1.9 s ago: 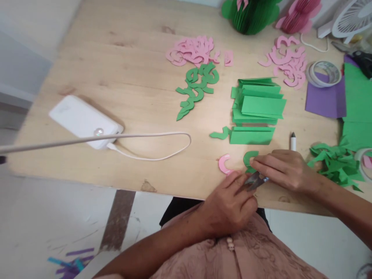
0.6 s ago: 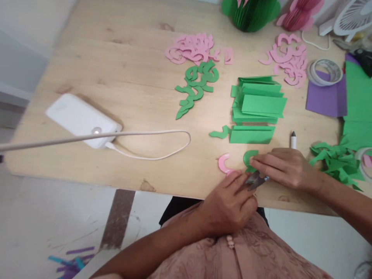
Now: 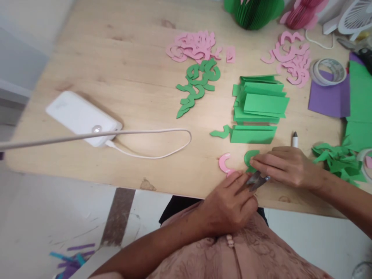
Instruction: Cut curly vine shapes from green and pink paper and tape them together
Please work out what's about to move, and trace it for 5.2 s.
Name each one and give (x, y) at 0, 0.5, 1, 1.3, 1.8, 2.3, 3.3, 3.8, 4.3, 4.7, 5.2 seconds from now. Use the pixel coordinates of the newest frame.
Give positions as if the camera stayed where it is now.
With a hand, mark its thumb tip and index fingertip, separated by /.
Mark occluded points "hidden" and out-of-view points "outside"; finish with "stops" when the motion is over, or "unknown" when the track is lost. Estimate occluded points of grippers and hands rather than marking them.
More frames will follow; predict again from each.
small black and blue thread snips: (257, 181) (258, 180) (257, 180) (257, 180) (258, 181) (258, 180) (257, 181) (261, 182) (273, 160) (264, 161) (261, 161)
right hand: (264, 168)/(252, 165) (263, 167)/(252, 166) (264, 167)/(253, 166) (263, 167)/(252, 168) (263, 168)/(253, 167) (263, 166)/(253, 166) (263, 167)/(253, 170) (264, 168)/(252, 168) (261, 161)/(256, 159) (254, 163)/(253, 164) (254, 164)/(257, 169)

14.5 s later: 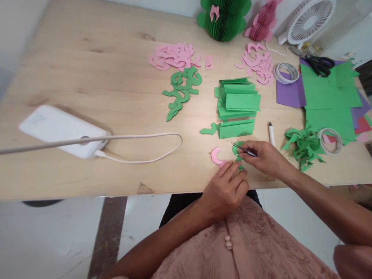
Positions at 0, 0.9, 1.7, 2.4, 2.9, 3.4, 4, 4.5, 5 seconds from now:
small black and blue thread snips: (246, 150) (244, 150) (244, 150) (257, 146) (255, 156) (255, 157) (257, 160) (262, 160) (259, 160)
left hand: (244, 184)/(243, 187) (244, 184)/(242, 187) (243, 182)/(243, 186) (242, 179)/(243, 180) (243, 179)/(242, 180) (242, 179)/(241, 181) (240, 184)/(242, 186) (242, 191)/(245, 192) (240, 191)/(244, 192)
right hand: (239, 154)/(241, 159) (238, 153)/(239, 158) (239, 153)/(241, 158) (249, 149)/(249, 154) (248, 158)/(239, 148) (248, 160)/(240, 148) (250, 160)/(242, 146) stops

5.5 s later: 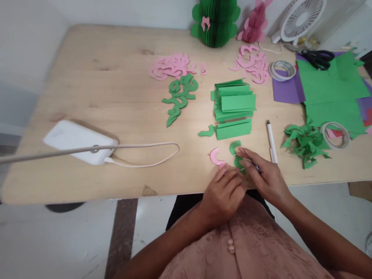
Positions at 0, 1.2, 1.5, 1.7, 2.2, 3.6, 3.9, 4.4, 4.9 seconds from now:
small black and blue thread snips: (252, 161) (259, 158) (259, 157) (257, 158) (255, 157) (245, 141) (244, 142) (247, 141) (254, 139)
thin white strip of tape: hidden (242, 181) (237, 164) (237, 162) (237, 160) hidden hidden (236, 145) (238, 146)
left hand: (241, 190)/(244, 190) (236, 184)/(242, 186) (231, 167)/(235, 172) (232, 165)/(235, 170) (232, 165)/(236, 164) (237, 180)/(238, 163) (237, 180)/(239, 162) (237, 179)/(239, 162) (240, 182)/(241, 164)
right hand: (246, 163)/(238, 149) (248, 160)/(241, 151) (245, 161)/(241, 159) (241, 163)/(240, 162) (242, 161)/(243, 165) (234, 145)/(236, 150) (234, 145)/(236, 151) (236, 145)/(239, 150) (243, 144)/(243, 147)

